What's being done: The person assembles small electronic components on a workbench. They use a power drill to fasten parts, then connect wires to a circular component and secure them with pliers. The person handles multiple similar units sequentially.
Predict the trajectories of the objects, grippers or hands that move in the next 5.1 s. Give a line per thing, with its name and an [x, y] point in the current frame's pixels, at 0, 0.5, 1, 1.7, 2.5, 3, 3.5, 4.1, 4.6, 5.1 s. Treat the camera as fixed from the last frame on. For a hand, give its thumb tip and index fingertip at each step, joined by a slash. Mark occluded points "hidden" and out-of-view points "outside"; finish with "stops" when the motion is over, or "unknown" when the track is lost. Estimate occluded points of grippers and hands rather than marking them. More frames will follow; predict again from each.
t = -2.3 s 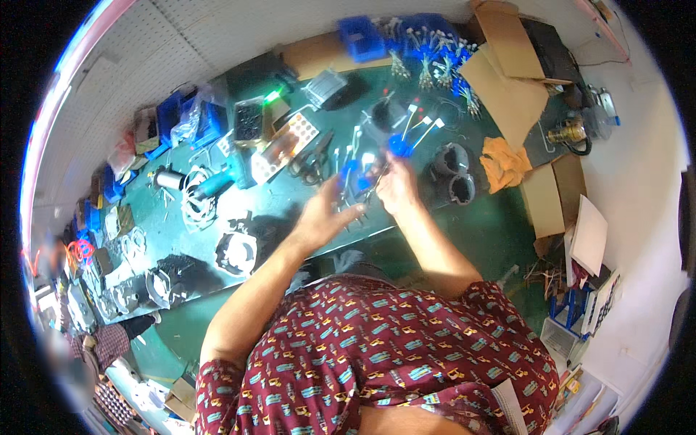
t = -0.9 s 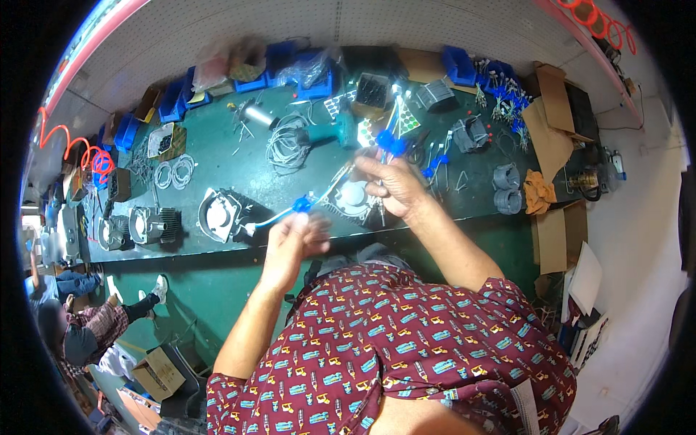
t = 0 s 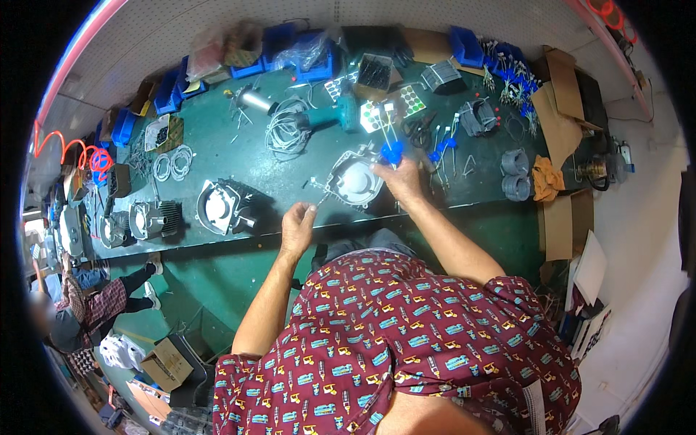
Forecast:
sensor wire with blue grommet: [309, 215] [314, 232] [294, 232] [314, 229] [315, 228] [318, 234] [318, 227] [325, 229] [303, 219] [278, 235]
sensor wire with blue grommet: [389, 153] [385, 156] [384, 157] [382, 156] [380, 156] [384, 156] [385, 153] [389, 151] [408, 141] [321, 186]
sensor wire with blue grommet: [393, 153] [389, 157] [387, 157] [385, 156] [384, 155] [387, 156] [388, 153] [392, 151] [412, 141] [346, 174]
sensor wire with blue grommet: [396, 152] [392, 156] [391, 157] [388, 155] [387, 155] [390, 155] [392, 152] [395, 149] [415, 139] [349, 176]
left hand: [313, 207]/[314, 211] [326, 197]/[328, 206] [327, 199]/[322, 204] [327, 198]/[325, 204] [325, 198]/[324, 205] [330, 197]/[332, 203] [333, 197]/[332, 203] [336, 193]/[338, 198] [312, 194]/[307, 186] [329, 189]/[321, 184]
right hand: [372, 166]/[380, 162] [372, 169]/[377, 164] [372, 168]/[376, 168] [370, 167]/[374, 165] [371, 165]/[376, 167] [370, 166]/[375, 167] [373, 163]/[378, 165] [376, 161]/[384, 165] [397, 157]/[392, 151] [344, 191]/[329, 193]

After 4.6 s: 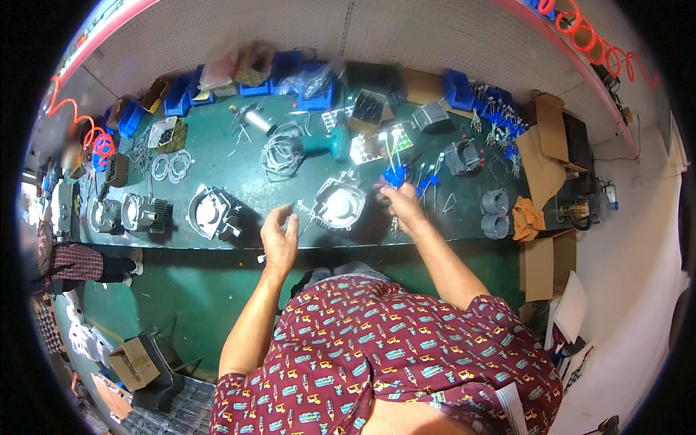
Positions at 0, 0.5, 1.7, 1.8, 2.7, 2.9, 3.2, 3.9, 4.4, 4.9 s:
sensor wire with blue grommet: [285, 239] [259, 248] stops
sensor wire with blue grommet: [393, 176] [305, 208] [191, 242] [192, 237] [202, 254] [203, 252] [210, 278] [206, 271] [188, 251] [200, 252]
sensor wire with blue grommet: [396, 176] [329, 200] [273, 208] [274, 208] [241, 186] stops
sensor wire with blue grommet: [399, 174] [332, 201] [275, 210] [275, 210] [243, 189] stops
left hand: [297, 216]/[293, 208] [312, 211]/[305, 206] [200, 221]/[204, 220] [199, 215]/[203, 213] [206, 246]/[208, 252] [207, 241]/[210, 249] [215, 239]/[218, 249] [212, 234]/[218, 243] [217, 238]/[213, 239] [219, 236]/[217, 239]
right hand: [380, 190]/[377, 184] [326, 215]/[312, 216] [247, 227]/[258, 217] [250, 226]/[262, 216] [234, 200]/[238, 192] stops

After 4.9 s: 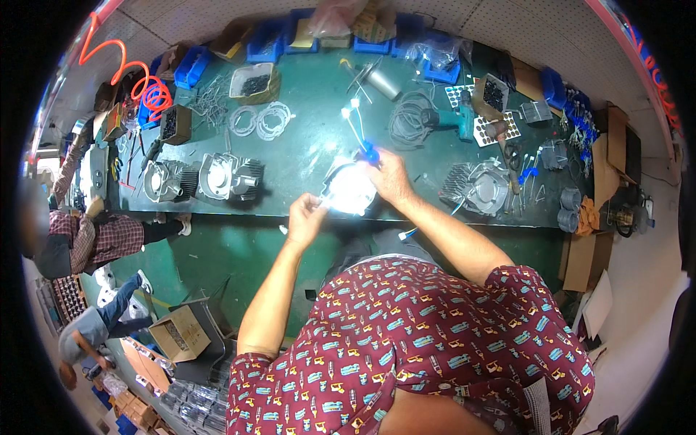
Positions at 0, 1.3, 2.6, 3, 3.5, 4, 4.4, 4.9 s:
sensor wire with blue grommet: [299, 221] [318, 243] [326, 242] [297, 230] [297, 223] [289, 241] stops
sensor wire with blue grommet: [370, 152] [369, 151] [371, 149] [373, 150] [375, 147] [384, 128] [294, 185] [205, 225]
sensor wire with blue grommet: [372, 156] [371, 154] [373, 153] [375, 154] [377, 150] [398, 133] [312, 185] [276, 182]
left hand: [324, 204]/[322, 207] [327, 203]/[328, 207] [331, 201]/[331, 205] [329, 203]/[324, 204] [328, 200]/[325, 204] [321, 196]/[319, 185] [324, 211]/[318, 206] [233, 219]/[231, 215]
right hand: [361, 166]/[363, 158] [362, 165]/[364, 157] [363, 165]/[365, 156] [364, 165]/[365, 156] [365, 162]/[366, 153] [387, 146]/[370, 143] [305, 201]/[292, 202] [260, 205]/[262, 198]

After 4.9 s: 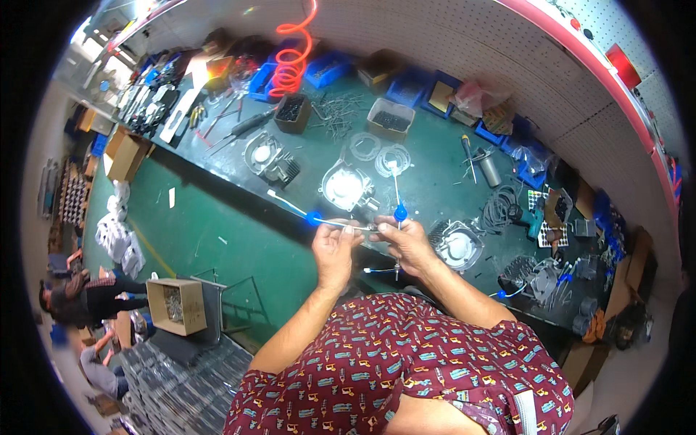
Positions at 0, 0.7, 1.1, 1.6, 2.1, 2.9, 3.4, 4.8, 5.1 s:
sensor wire with blue grommet: [314, 219] [304, 208] [294, 219] [304, 222] [308, 237] [300, 225] [308, 241] [311, 227] [304, 236]
sensor wire with blue grommet: [400, 213] [391, 203] [385, 177] [374, 174] stops
left hand: [349, 226]/[346, 222] [312, 202]/[314, 200] [306, 213]/[307, 210] [318, 217]/[320, 216] [325, 209]/[326, 213] [328, 211]/[325, 212] [330, 211]/[329, 218] [315, 206]/[312, 194] [297, 235]/[301, 238]
right hand: [381, 226]/[375, 220] [365, 210]/[383, 204] [377, 188]/[383, 175] [370, 183]/[374, 169] stops

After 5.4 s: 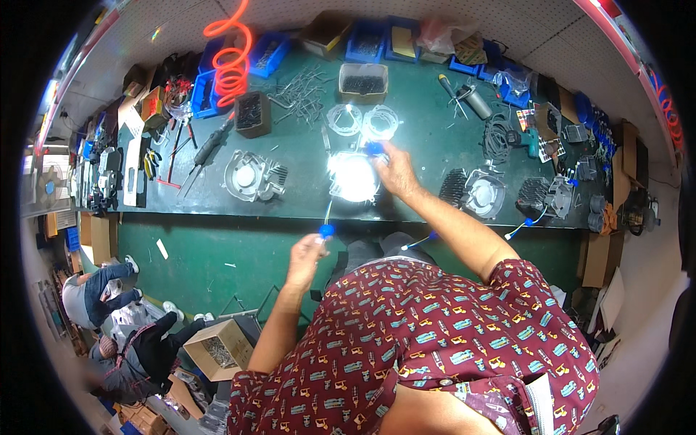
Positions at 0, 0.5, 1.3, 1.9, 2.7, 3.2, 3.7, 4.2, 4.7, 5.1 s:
sensor wire with blue grommet: [326, 231] [324, 213] [322, 213] [320, 219] [317, 232] stops
sensor wire with blue grommet: [374, 149] [376, 150] [380, 147] [313, 213] [236, 231] [218, 198] [223, 208] [229, 202] [230, 221] [228, 219]
left hand: [320, 238]/[327, 237] [314, 221]/[320, 224] [321, 224]/[319, 225] [347, 215]/[338, 194] [253, 228]/[255, 223] [222, 193]/[222, 191] [231, 203]/[233, 202] [238, 196]/[242, 196] [241, 195]/[244, 199] [244, 192]/[243, 198]
right hand: [373, 159]/[372, 144] [374, 160]/[375, 145] [377, 158]/[377, 146] [325, 224]/[320, 220] [262, 225]/[264, 219] [278, 186]/[286, 158] [275, 164]/[276, 140] [273, 163]/[270, 141] stops

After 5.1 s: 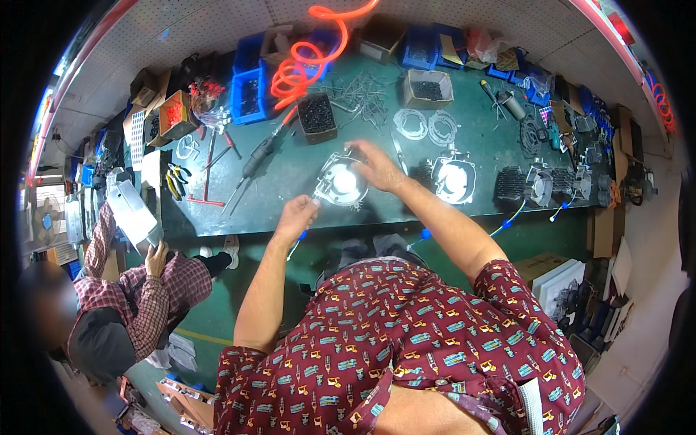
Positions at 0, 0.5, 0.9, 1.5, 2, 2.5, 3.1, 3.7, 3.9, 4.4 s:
sensor wire with blue grommet: [301, 234] [288, 239] [308, 233] [312, 238] [316, 237] [315, 238] [316, 236] [313, 236] [284, 213] [285, 216]

